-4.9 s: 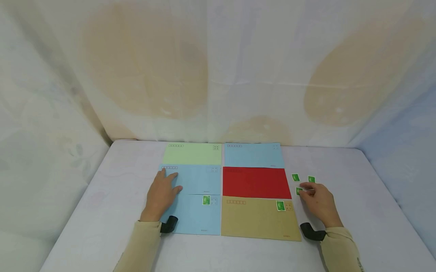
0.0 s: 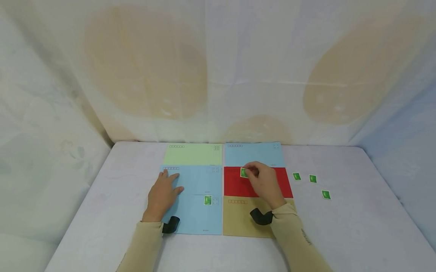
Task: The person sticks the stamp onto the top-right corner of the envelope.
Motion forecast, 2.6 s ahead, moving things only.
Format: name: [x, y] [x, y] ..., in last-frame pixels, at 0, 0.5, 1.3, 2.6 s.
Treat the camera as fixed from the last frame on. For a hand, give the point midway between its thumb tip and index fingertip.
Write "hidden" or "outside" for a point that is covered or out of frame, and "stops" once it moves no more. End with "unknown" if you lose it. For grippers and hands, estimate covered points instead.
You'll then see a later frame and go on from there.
green postage stamp: [245, 173] [233, 170] [221, 169] [210, 166]
right hand: [248, 170] [236, 168] [223, 166] [213, 162]

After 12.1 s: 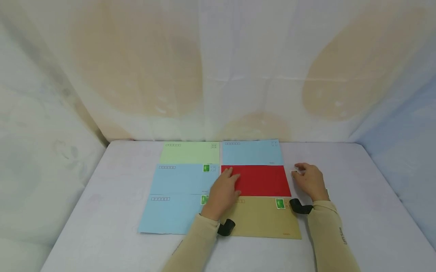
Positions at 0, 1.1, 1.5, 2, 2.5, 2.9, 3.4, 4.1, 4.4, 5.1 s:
green postage stamp: hidden [295, 173] [295, 174] [295, 173] [294, 171] [291, 170] [286, 169] [282, 168] [279, 168] [276, 169]
right hand: [298, 170] [299, 172] [301, 173] [302, 171] [300, 169] [298, 167] [293, 166] [290, 164] [287, 164] [282, 164]

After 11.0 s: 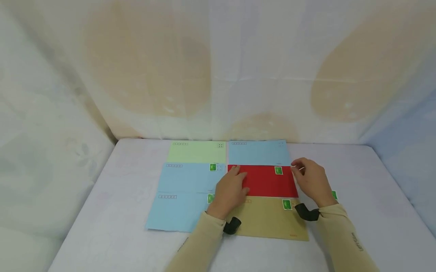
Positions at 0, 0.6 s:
left hand: [250, 181] [243, 173]
right hand: [296, 168] [307, 168]

